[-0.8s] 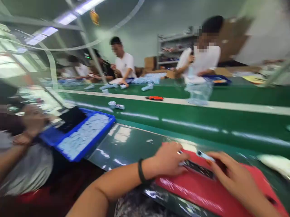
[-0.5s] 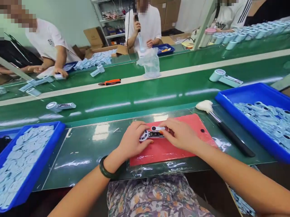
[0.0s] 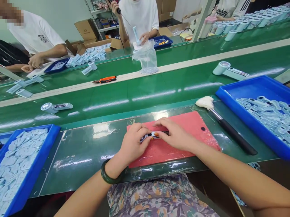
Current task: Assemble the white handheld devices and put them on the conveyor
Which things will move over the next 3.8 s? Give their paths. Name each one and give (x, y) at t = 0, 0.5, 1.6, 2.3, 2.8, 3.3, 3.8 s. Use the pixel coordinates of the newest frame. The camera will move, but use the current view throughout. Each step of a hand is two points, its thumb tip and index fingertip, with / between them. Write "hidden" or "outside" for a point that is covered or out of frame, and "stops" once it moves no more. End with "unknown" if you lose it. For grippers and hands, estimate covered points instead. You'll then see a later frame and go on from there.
white handheld fan body: (152, 136) (157, 144) (129, 91) (134, 90) stops
white handheld fan body: (56, 107) (56, 107) hidden (76, 106) (142, 134) (144, 137) (148, 137)
small pale blue handle cover: (156, 134) (159, 141) hidden hidden hidden hidden hidden
small pale blue handle cover: hidden hidden hidden hidden (164, 127) (151, 135) (155, 136)
left hand: (151, 135)/(151, 135) (153, 149)/(154, 142) (121, 89)/(128, 88) (72, 100)/(71, 105) (135, 137)/(136, 130) (151, 143)/(150, 132) (149, 139)/(151, 138)
right hand: (158, 131)/(153, 128) (161, 146)/(149, 140) (238, 90)/(233, 88) unknown

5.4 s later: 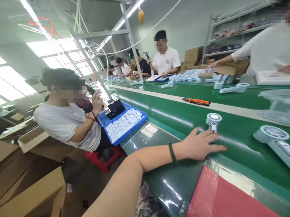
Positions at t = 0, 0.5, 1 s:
left hand: (208, 147)/(224, 148) (182, 182)/(187, 177) (177, 173)/(188, 172)

